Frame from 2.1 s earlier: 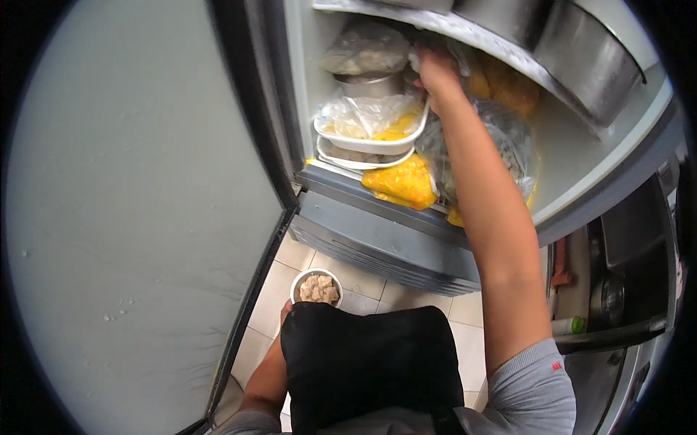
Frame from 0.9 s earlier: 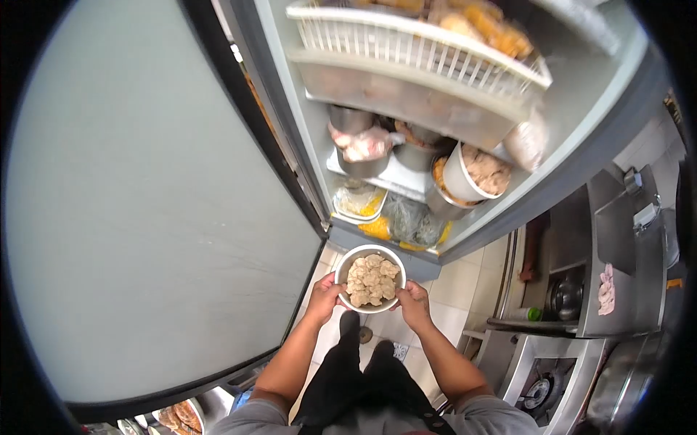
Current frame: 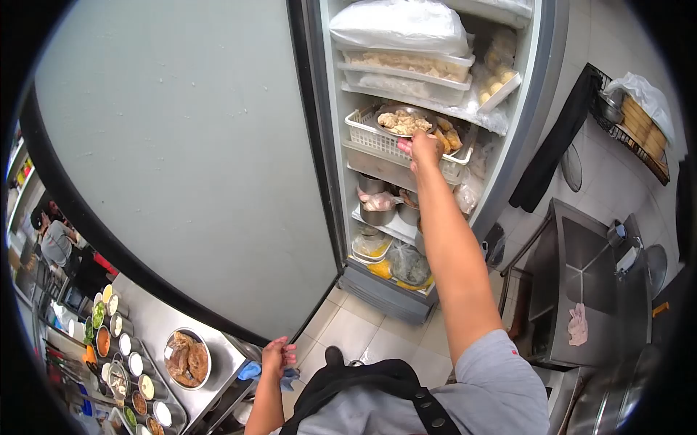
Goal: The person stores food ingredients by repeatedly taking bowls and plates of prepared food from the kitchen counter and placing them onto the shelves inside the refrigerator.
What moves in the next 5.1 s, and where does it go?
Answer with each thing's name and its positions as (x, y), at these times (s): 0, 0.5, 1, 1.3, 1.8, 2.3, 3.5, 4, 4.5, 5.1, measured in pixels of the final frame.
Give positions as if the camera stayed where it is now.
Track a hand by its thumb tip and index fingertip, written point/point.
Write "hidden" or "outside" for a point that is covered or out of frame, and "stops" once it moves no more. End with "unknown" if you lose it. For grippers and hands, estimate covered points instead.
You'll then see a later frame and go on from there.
large steel bowl of brown marinated meat: (187, 359) (187, 359) (187, 359) (187, 359) (187, 359) (191, 364) (364, 311) (359, 298) (405, 255) (406, 254)
grey refrigerator door: (191, 152) (191, 152) (197, 188) (229, 236) (285, 231) (225, 219) stops
left hand: (282, 340)/(285, 339) (269, 359)/(274, 358) (192, 321)/(186, 305) (213, 349)/(210, 331) (205, 386)/(216, 388) (197, 387)/(196, 377) (307, 325)/(304, 316) (306, 333)/(303, 332) (276, 371)/(274, 371) (279, 375)/(276, 375)
right hand: (415, 130)/(413, 133) (409, 129)/(405, 140) (324, 347)/(330, 349) (305, 373)/(313, 355) (258, 365)/(268, 340) (245, 380)/(252, 370) (380, 334)/(378, 336) (376, 318)/(372, 319) (410, 267)/(412, 265) (413, 258)/(412, 257)

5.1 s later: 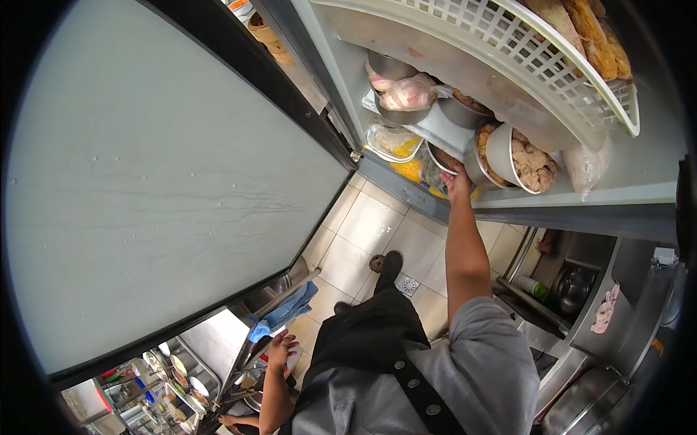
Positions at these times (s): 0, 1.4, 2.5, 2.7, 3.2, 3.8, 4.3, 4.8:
grey refrigerator door: (163, 196) outside outside (313, 11) stops
left hand: (288, 338)/(287, 332) (257, 379)/(252, 366) (237, 247)/(235, 236) (236, 192)/(237, 182) (209, 48)/(213, 46) outside outside outside
right hand: (455, 165)/(453, 162) (349, 345)/(368, 323) (485, 238)/(507, 225) (482, 243)/(492, 240) (426, 236)/(435, 237) (324, 190)/(351, 194) (254, 127)/(286, 120) (252, 133)/(285, 128)

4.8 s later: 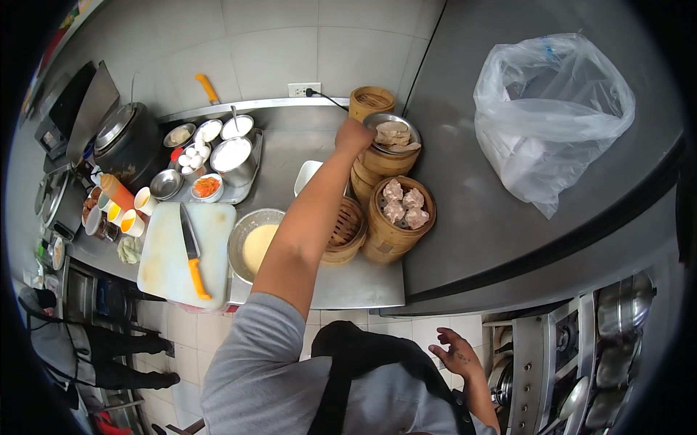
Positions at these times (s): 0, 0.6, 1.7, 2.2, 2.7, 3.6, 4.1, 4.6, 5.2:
shallow steel bowl of chicken fillets: (391, 134) (384, 106) (321, 314) outside outside outside outside outside (547, 398)
grey refrigerator door: (555, 281) (555, 281) (555, 281) (555, 281) (555, 281) (542, 317) (533, 368) outside outside
left hand: (370, 129)/(362, 139) (359, 105)/(357, 109) (313, 338)/(306, 328) outside outside outside outside outside outside
right hand: (431, 349)/(442, 331) (433, 345)/(443, 327) (506, 304)/(503, 305) (528, 279)/(521, 280) (522, 325)/(513, 323) (526, 357)/(516, 352) (496, 418)/(487, 412) outside (561, 385)/(557, 387)

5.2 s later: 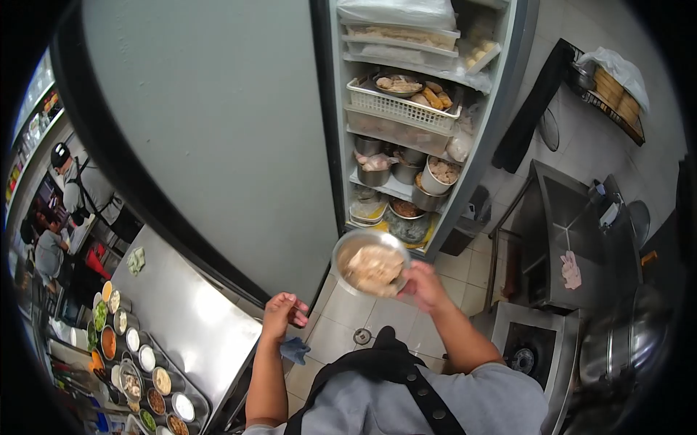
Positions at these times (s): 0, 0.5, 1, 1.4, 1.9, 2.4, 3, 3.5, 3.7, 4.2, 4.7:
shallow steel bowl of chicken fillets: (371, 264) (458, 113) (457, 93) hidden hidden hidden hidden hidden hidden hidden hidden
grey refrigerator door: (212, 136) (212, 136) (212, 136) (212, 136) (212, 136) (212, 136) (212, 136) (219, 183) (219, 186) (354, 172) (427, 133)
left hand: (292, 295)/(296, 302) (290, 274)/(292, 277) (272, 267)/(275, 270) (264, 266)/(267, 268) (265, 264)/(267, 267) (263, 267)/(265, 271) (241, 286)/(244, 294) (220, 293)/(216, 282) (222, 297)/(219, 282) (279, 339)/(288, 322) (290, 280)/(294, 273)
right hand: (405, 271)/(399, 270) (475, 131)/(468, 131) (465, 97)/(461, 99) (455, 79)/(453, 81) (461, 88)/(467, 87) (453, 84)/(458, 80) (444, 164)/(450, 160) (368, 304)/(372, 296) (353, 339)/(356, 329) (354, 339)/(365, 319) (418, 285)/(425, 275)

